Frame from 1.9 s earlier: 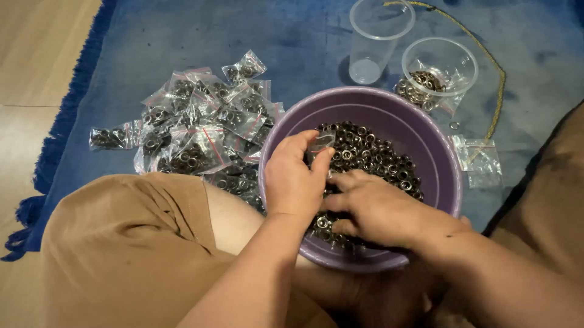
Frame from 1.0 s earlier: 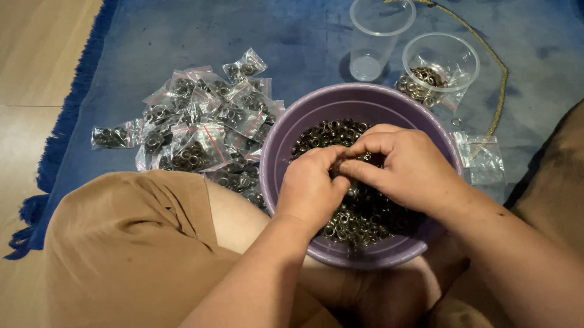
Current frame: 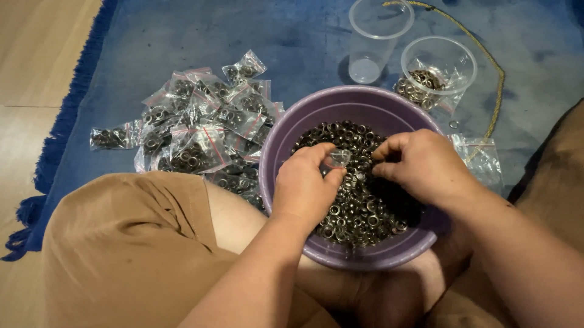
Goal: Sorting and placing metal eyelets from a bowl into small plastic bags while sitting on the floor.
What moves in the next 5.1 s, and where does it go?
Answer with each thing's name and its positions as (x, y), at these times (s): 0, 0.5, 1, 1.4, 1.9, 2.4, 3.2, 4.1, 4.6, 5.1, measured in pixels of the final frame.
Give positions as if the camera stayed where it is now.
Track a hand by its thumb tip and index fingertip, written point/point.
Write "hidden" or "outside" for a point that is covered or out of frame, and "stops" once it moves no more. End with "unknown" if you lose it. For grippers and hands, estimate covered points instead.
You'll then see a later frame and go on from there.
small clear zip bag: (337, 160) (338, 169) (329, 152) (335, 157) (338, 160) (340, 161) (334, 170) (339, 163) (324, 144) (334, 156)
left hand: (340, 171)/(333, 148) (350, 178)/(347, 154) (332, 158)/(325, 138) (336, 164)/(330, 143) (339, 169)/(334, 147) (341, 170)/(337, 147) (346, 177)/(347, 155) (345, 174)/(343, 149) (327, 153)/(318, 132) (334, 165)/(328, 143)
right hand: (379, 170)/(377, 161) (347, 158)/(342, 154) (351, 209)/(346, 191) (374, 185)/(370, 181) (373, 163)/(364, 156) (370, 145)/(367, 134) (344, 162)/(338, 165) (352, 163)/(349, 156) (351, 175)/(349, 161) (362, 173)/(359, 169)

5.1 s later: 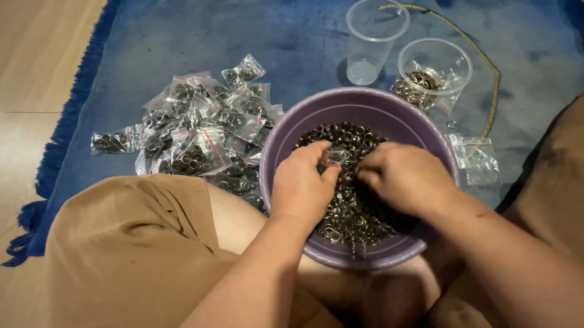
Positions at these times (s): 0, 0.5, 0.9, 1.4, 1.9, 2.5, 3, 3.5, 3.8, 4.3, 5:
small clear zip bag: (334, 158) (337, 167) (332, 158) (341, 158) (339, 152) (339, 159) (329, 149) (338, 161) (343, 168) (332, 154) (335, 169)
dark metal eyelet: hidden hidden hidden (366, 132) (382, 111) (342, 153) hidden hidden hidden hidden hidden
left hand: (334, 167)/(328, 145) (343, 175)/(345, 153) (334, 166)/(328, 145) (342, 167)/(335, 143) (342, 162)/(338, 133) (341, 170)/(348, 141) (334, 157)/(324, 133) (337, 170)/(332, 146) (348, 179)/(349, 156) (333, 163)/(327, 140) (343, 176)/(346, 150)
right hand: (362, 174)/(359, 171) (348, 165)/(342, 164) (375, 204)/(372, 202) (372, 129)/(364, 123) (388, 113)/(382, 107) (354, 155)/(345, 150) (346, 221)/(334, 197) (376, 156)/(373, 149) (352, 175)/(351, 174) (364, 204)/(359, 202) (343, 171)/(344, 167)

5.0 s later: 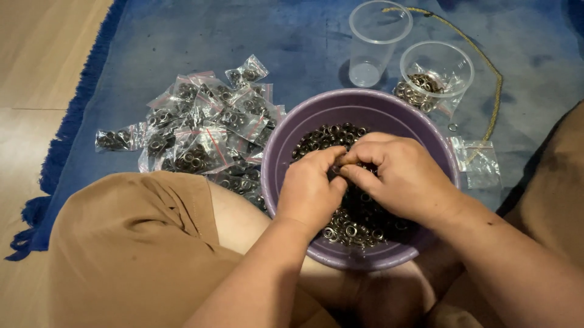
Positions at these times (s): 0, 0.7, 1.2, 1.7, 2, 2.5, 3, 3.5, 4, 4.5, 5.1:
small clear zip bag: (335, 169) (325, 152) (344, 170) (341, 172) (338, 175) (331, 157) (346, 165) (344, 174) (344, 174) (340, 161) (337, 162)
left hand: (343, 176)/(346, 150) (327, 160)/(321, 138) (347, 178)/(349, 154) (344, 180)/(351, 158) (343, 180)/(351, 164) (333, 164)/(327, 142) (345, 173)/(343, 150) (351, 180)/(356, 157) (349, 185)/(352, 168) (341, 170)/(335, 146) (341, 171)/(343, 144)
right hand: (343, 170)/(344, 167) (345, 227)/(343, 214) (353, 172)/(352, 168) (346, 171)/(343, 166) (342, 172)/(339, 164) (343, 231)/(341, 217) (383, 154)/(370, 138) (349, 170)/(347, 160) (352, 165)/(340, 166) (366, 209)/(359, 206) (346, 158)/(340, 148)

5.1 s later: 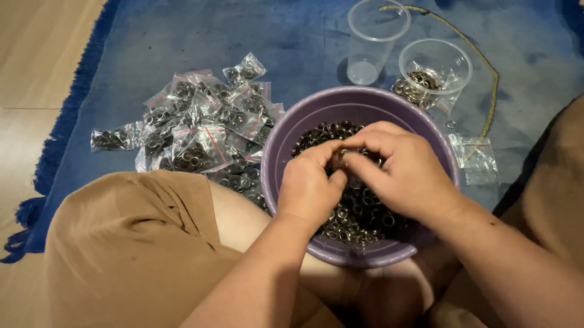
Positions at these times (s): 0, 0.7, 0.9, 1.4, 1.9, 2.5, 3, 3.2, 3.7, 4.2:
small clear zip bag: (338, 160) (344, 162) (340, 169) (342, 162) (341, 167) (346, 173) (342, 165) (344, 159) (346, 159) (350, 164)
left hand: (341, 170)/(343, 142) (339, 168)/(345, 142) (346, 178)/(352, 147) (356, 176)/(347, 135) (350, 176)/(354, 153) (353, 182)/(359, 167) (354, 179)/(354, 161) (359, 170)/(354, 154) (353, 153)/(349, 150) (350, 164)/(350, 160)
right hand: (347, 156)/(340, 146) (355, 153)/(357, 150) (346, 165)/(348, 165) (349, 165)/(355, 174) (348, 166)/(353, 169) (352, 167)/(361, 173) (353, 162)/(358, 161) (362, 154)/(359, 152) (358, 160)/(357, 157) (359, 163)/(361, 167)

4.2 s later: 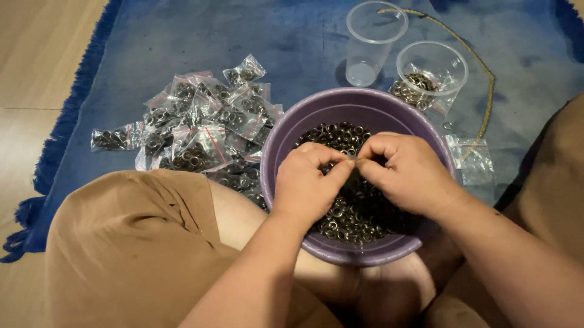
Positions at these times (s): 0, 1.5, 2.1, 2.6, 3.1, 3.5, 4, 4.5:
small clear zip bag: hidden (367, 146) (346, 154) (352, 177) (343, 166) (340, 164) (326, 147) (324, 144)
left hand: (348, 164)/(349, 160) (368, 152)/(368, 148) (355, 154)/(362, 159) (356, 172)/(356, 179) (339, 178)/(341, 161) (332, 186)/(331, 182) (340, 159)/(327, 134) (331, 156)/(322, 131)
right hand: (357, 163)/(359, 167) (377, 167)/(380, 164) (359, 154)/(357, 155) (360, 161)/(355, 160) (354, 168)/(359, 172) (343, 163)/(368, 176) (348, 133)/(344, 124) (337, 207)/(319, 211)

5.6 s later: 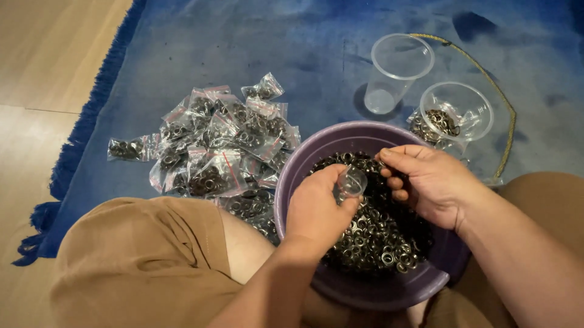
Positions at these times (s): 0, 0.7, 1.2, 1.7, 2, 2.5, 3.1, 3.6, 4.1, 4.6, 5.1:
small clear zip bag: (350, 183) (348, 188) (350, 189) (349, 190) (351, 193) (343, 195) (344, 180) (344, 182) (338, 178) (338, 177) (343, 188)
dark metal eyelet: (378, 157) (379, 160) (351, 175) hidden hidden hidden hidden hidden hidden hidden hidden
left hand: (356, 197)/(351, 174) (353, 201)/(348, 179) (359, 204)/(350, 178) (353, 201)/(347, 181) (359, 204)/(351, 180) (358, 202)/(351, 183) (348, 190)/(338, 166) (348, 195)/(340, 170) (346, 188)/(336, 164) (346, 183)/(334, 164) (348, 199)/(343, 172)
right hand: (381, 151)/(380, 157) (382, 156)/(380, 154) (353, 179)/(353, 171) (382, 175)/(370, 171) (362, 179)/(345, 178) (358, 186)/(344, 191) (355, 206)/(355, 205) (374, 181)/(375, 176) (364, 164)/(357, 157) (375, 195)/(363, 192) (354, 183)/(341, 179)

